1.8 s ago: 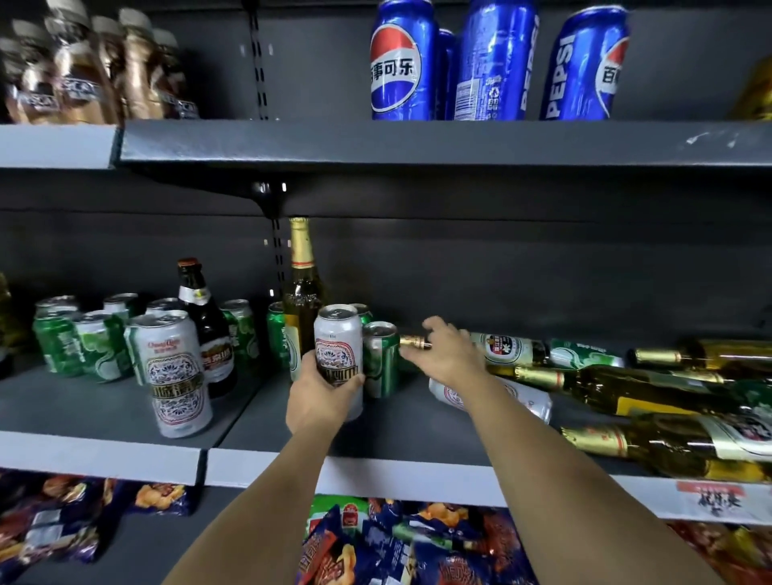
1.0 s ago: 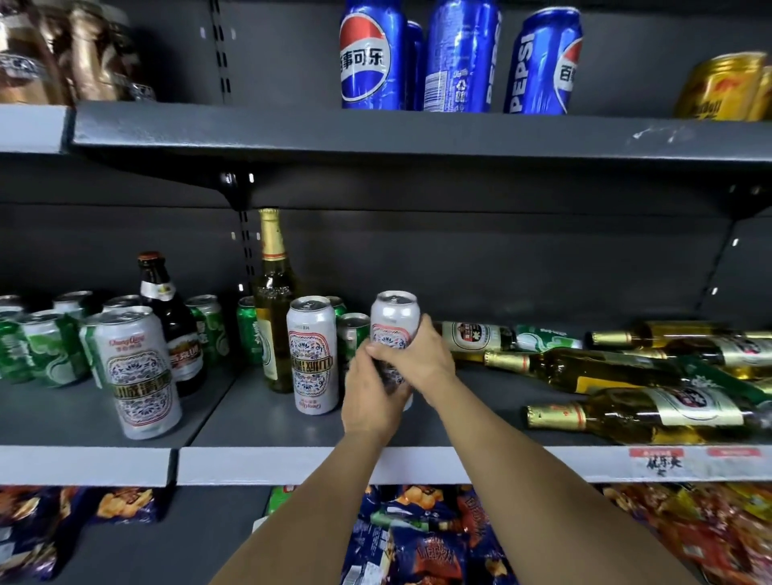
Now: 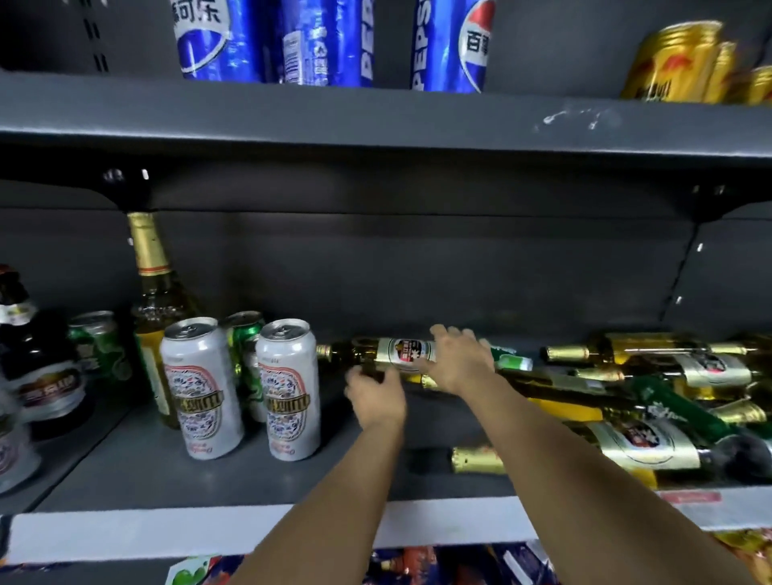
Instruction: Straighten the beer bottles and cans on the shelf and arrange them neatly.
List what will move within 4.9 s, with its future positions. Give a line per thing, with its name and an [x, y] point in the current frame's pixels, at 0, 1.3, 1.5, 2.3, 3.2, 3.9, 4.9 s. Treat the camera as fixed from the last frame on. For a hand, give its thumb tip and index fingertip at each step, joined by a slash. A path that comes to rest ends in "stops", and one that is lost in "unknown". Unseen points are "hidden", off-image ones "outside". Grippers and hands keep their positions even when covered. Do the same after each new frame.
gold-foil beer bottle: [398, 353] [378, 287] [362, 292] [368, 309] stops
green beer can: [509, 361] [509, 361] [509, 361] [509, 361] [511, 335] [531, 341] [535, 341]
gold-foil beer bottle: [549, 396] [549, 396] [549, 396] [549, 396] [549, 396] [548, 399] [493, 338]
left hand: [391, 366]/[363, 365] [397, 309]/[355, 279] [384, 314]/[345, 285] [436, 340]/[427, 333] [489, 337]/[493, 315] [536, 374]/[500, 351] [479, 341]/[467, 278]
right hand: [413, 355]/[434, 329] [382, 312]/[380, 305] [376, 314]/[368, 313] [470, 331]/[488, 324] [501, 362]/[516, 334] [540, 355]/[556, 336] [477, 372]/[488, 340]

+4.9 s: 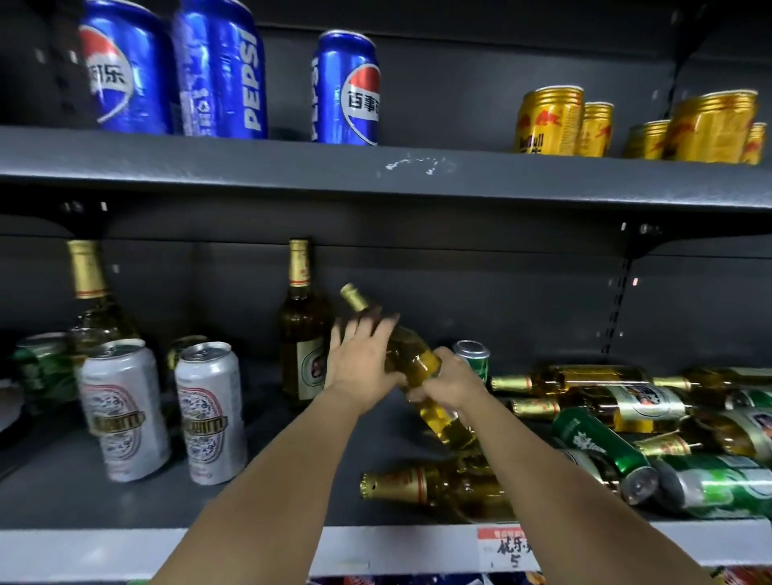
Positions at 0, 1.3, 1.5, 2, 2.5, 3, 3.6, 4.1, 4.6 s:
gold-foil beer bottle: [413, 365] [392, 335] stops
gold-foil beer bottle: [470, 487] [470, 487] [470, 487] [459, 442] [370, 352] [338, 356] [331, 365] stops
green beer can: [603, 451] [603, 451] [603, 451] [603, 451] [603, 451] [603, 451] [603, 451] [518, 419] [461, 391]
left hand: [404, 368]/[394, 306] [429, 395]/[412, 387] [489, 448]/[450, 418] [433, 451]/[439, 398] [386, 408]/[340, 355] [347, 407]/[314, 364] [434, 432]/[412, 419] [541, 457]/[506, 395] [485, 412]/[447, 389]
right hand: [402, 399]/[419, 368] [402, 373]/[415, 397] [433, 426]/[441, 435] [461, 477]/[458, 432] [343, 385]/[363, 349] [314, 385]/[342, 352] [525, 402]/[547, 381] [534, 437]/[539, 388] [461, 368]/[468, 361]

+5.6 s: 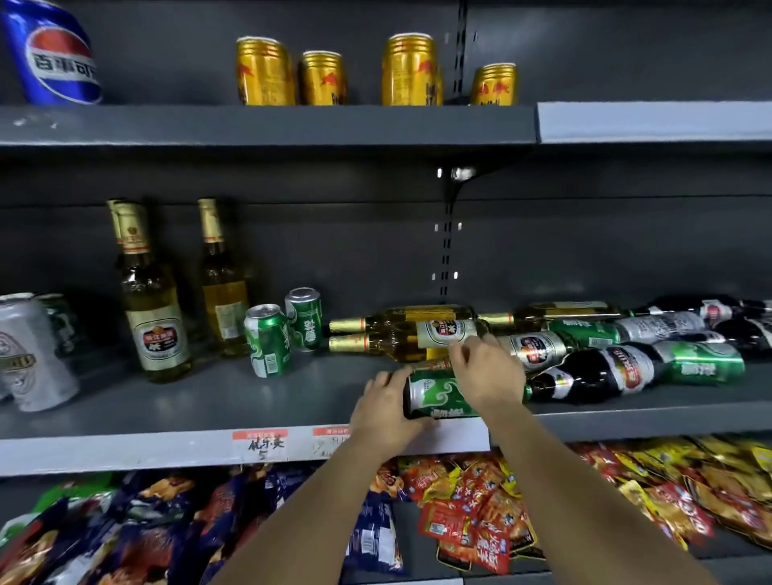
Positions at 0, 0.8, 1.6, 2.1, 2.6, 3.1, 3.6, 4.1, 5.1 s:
green beer can: [440, 394] [272, 369] [209, 367] stops
dark beer bottle with green cap: [603, 373] [603, 373] [603, 373] [603, 373] [603, 373] [594, 373] [589, 323] [363, 308] [307, 330]
gold-foil beer bottle: [525, 352] [525, 352] [525, 352] [487, 359] [517, 360] stops
left hand: [439, 413]/[412, 362] [273, 360]/[265, 327] [282, 340]/[263, 312] [458, 376]/[437, 344] [530, 359]/[520, 347] [576, 380]/[555, 362] [567, 367]/[528, 324] [376, 356]/[348, 327] [311, 357]/[286, 352]
right hand: [454, 336]/[465, 349] [279, 355]/[290, 339] [388, 356]/[396, 331] [483, 358]/[500, 311] [563, 329]/[574, 338] [590, 400]/[603, 330] [574, 336]/[620, 331] [339, 327]/[381, 312] [364, 327]/[383, 307]

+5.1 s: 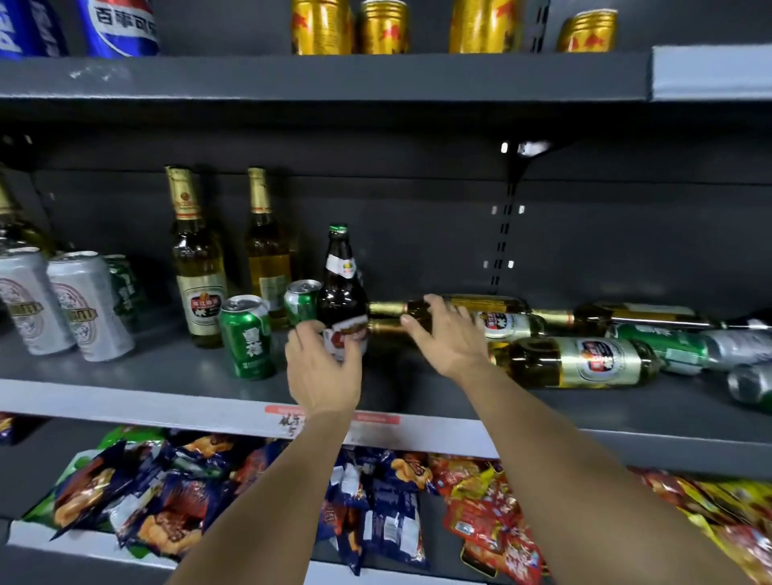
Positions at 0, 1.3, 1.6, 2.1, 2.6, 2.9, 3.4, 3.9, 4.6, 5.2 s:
gold-foil beer bottle: [577, 362] [633, 302] [618, 293] [612, 296] stops
gold-foil beer bottle: [489, 326] [489, 326] [489, 326] [489, 326] [458, 328] [464, 327] [451, 283] [423, 271] [406, 276] [406, 276]
left hand: [346, 338]/[322, 330] [588, 302]/[566, 294] [603, 303]/[589, 304] [506, 311]/[495, 312] [448, 325]/[429, 340] [450, 319]/[429, 332] [469, 285]/[448, 289] [444, 280]/[411, 265] [453, 294]/[449, 281] [452, 309]/[437, 320]
right hand: [404, 312]/[426, 292] [598, 298]/[636, 300] [586, 294]/[620, 298] [534, 327]/[534, 291] [485, 351]/[488, 294] [484, 356]/[487, 311] [450, 310]/[462, 298] [420, 303]/[428, 296] [456, 310]/[459, 283] [476, 317]/[475, 288]

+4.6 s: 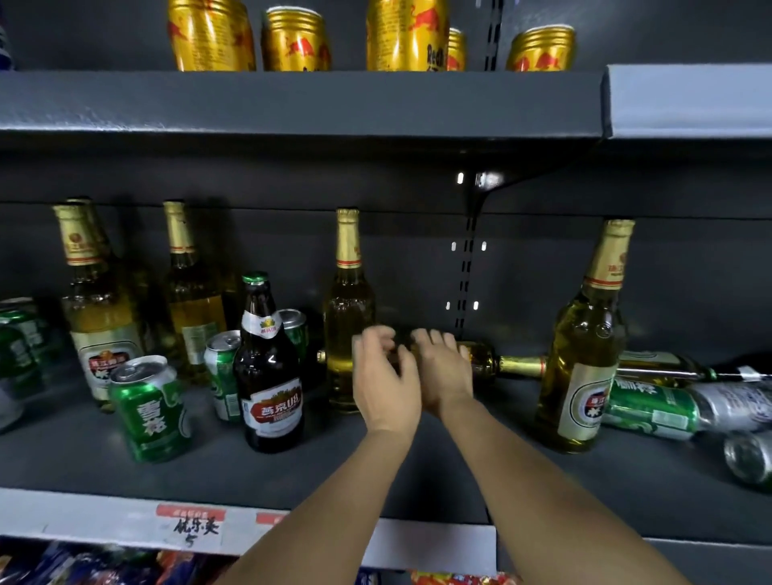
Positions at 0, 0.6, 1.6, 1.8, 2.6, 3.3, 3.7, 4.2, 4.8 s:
gold-foil beer bottle: [446, 358] [426, 354] [443, 304] [439, 305] [436, 319] stops
green beer can: [751, 460] [751, 460] [751, 460] [751, 460] [751, 460] [751, 460] [734, 445] [729, 405] [751, 421]
left hand: [402, 349]/[397, 334] [409, 360]/[394, 369] [425, 303]/[420, 304] [419, 307]/[420, 307] [453, 405]/[443, 394] [663, 467]/[649, 451] [760, 472]/[713, 440] outside/[693, 417] [677, 446]/[677, 367]
right hand: [412, 362]/[416, 329] [437, 367]/[436, 332] [414, 339]/[443, 324] [416, 344]/[447, 322] [484, 421]/[486, 377] [758, 493]/outside outside outside outside

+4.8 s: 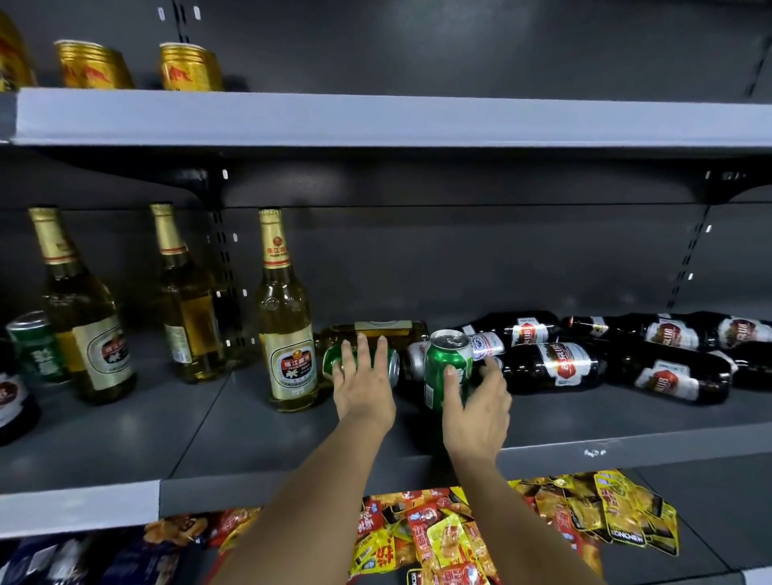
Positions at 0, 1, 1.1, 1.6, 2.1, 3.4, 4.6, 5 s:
green beer can: [448, 368] [448, 369] [448, 368] [448, 369] [447, 373] [447, 373] [533, 364] [534, 380]
green beer can: [359, 365] [374, 379] [379, 380] [372, 366] [389, 367] [390, 370] [303, 384] [295, 385]
dark beer bottle with blue cap: [550, 365] [550, 365] [550, 365] [550, 365] [555, 365] [566, 326] [580, 327] [580, 327]
left hand: [372, 394]/[376, 330] [391, 390]/[344, 376] [393, 400]/[348, 380] [392, 389]/[349, 373] [412, 399]/[376, 367] [414, 374]/[379, 364] [331, 390]/[276, 390] [327, 382]/[270, 372]
right hand: [450, 366]/[488, 356] [451, 372]/[475, 371] [444, 372]/[477, 369] [460, 362]/[475, 363] [493, 379]/[498, 338] [556, 317]/[590, 319] [506, 367]/[568, 341] [451, 377]/[461, 339]

